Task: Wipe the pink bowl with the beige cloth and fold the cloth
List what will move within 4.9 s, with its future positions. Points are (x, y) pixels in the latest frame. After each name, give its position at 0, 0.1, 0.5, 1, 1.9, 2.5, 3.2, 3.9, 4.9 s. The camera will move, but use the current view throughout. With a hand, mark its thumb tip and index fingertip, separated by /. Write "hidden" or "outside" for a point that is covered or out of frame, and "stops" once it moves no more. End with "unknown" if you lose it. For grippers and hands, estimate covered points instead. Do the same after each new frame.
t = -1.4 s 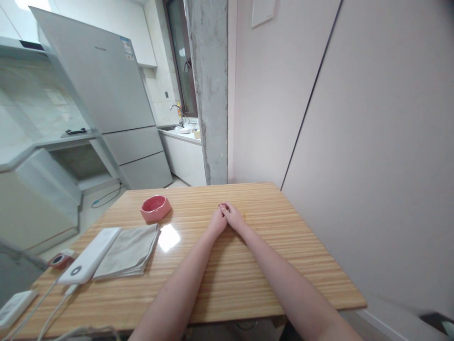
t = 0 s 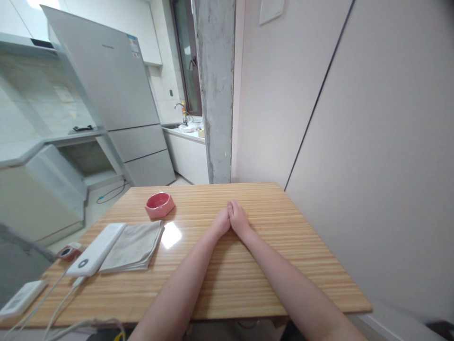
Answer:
pink bowl: (160, 205) (160, 205) (155, 205) (208, 196) (224, 209) (224, 209) (220, 214) (226, 203) (219, 200)
beige cloth: (133, 246) (133, 246) (133, 246) (133, 246) (135, 246) (184, 249) (228, 199) (233, 203) (227, 206)
left hand: (234, 214)/(239, 212) (233, 213)/(237, 213) (178, 197)/(168, 191) (210, 206)/(211, 206) (148, 223)/(153, 218) (188, 232)/(188, 227) (216, 205)/(214, 206) (219, 202)/(220, 197) (220, 201)/(210, 194)
right hand: (229, 204)/(227, 210) (228, 204)/(226, 210) (226, 203)/(224, 205) (233, 200)/(230, 198) (232, 203)/(230, 197) (227, 202)/(229, 193) (229, 209)/(224, 205) (223, 215)/(225, 212) (220, 214)/(214, 207)

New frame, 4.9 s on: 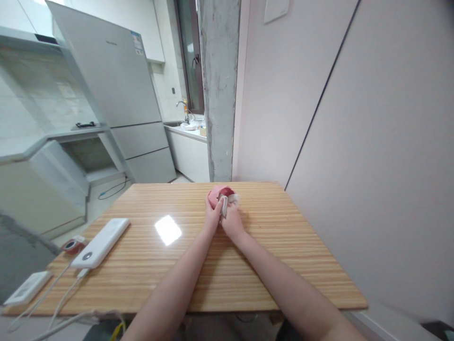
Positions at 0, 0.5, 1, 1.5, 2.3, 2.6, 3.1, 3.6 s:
left hand: (221, 198)/(211, 191) (211, 193)/(206, 190) (213, 193)/(210, 194) (216, 196)/(209, 189) (219, 198)/(209, 190) (217, 197)/(207, 188) (216, 195)/(209, 193) (213, 195)/(211, 193)

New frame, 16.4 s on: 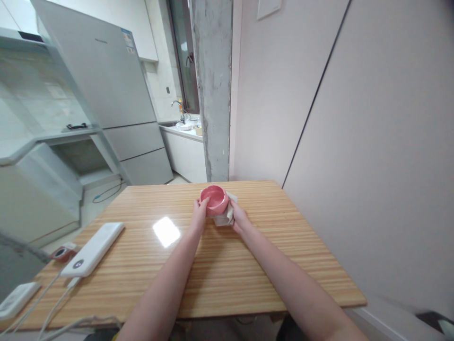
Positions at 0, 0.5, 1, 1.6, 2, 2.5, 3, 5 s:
pink bowl: hidden hidden (220, 196) (275, 192) stops
beige cloth: (225, 215) (217, 217) (214, 231) (212, 226) (212, 227) (217, 226) (207, 207) (219, 208)
right hand: (227, 197)/(223, 198) (218, 204)/(212, 207) (217, 210)/(222, 201) (266, 195)/(274, 194) (262, 193)/(272, 186) (219, 214)/(219, 212) (239, 202)/(237, 195) (245, 207)/(247, 207)

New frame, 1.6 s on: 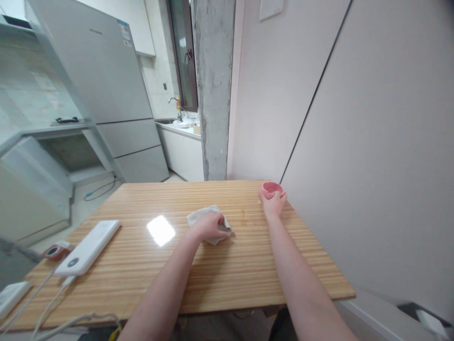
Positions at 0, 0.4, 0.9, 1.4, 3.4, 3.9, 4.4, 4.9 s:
beige cloth: (211, 224) (210, 225) (215, 224) (205, 205) (217, 206) (214, 208) (242, 214) (276, 231)
left hand: (228, 236)/(221, 228) (221, 227)/(221, 229) (220, 204)/(218, 199) unknown
right hand: (263, 194)/(271, 193) (259, 192)/(269, 185) (217, 213)/(217, 210) (237, 200)/(235, 194) (242, 206)/(245, 205) (223, 209)/(222, 209) (255, 213)/(251, 213) (265, 211)/(265, 205)

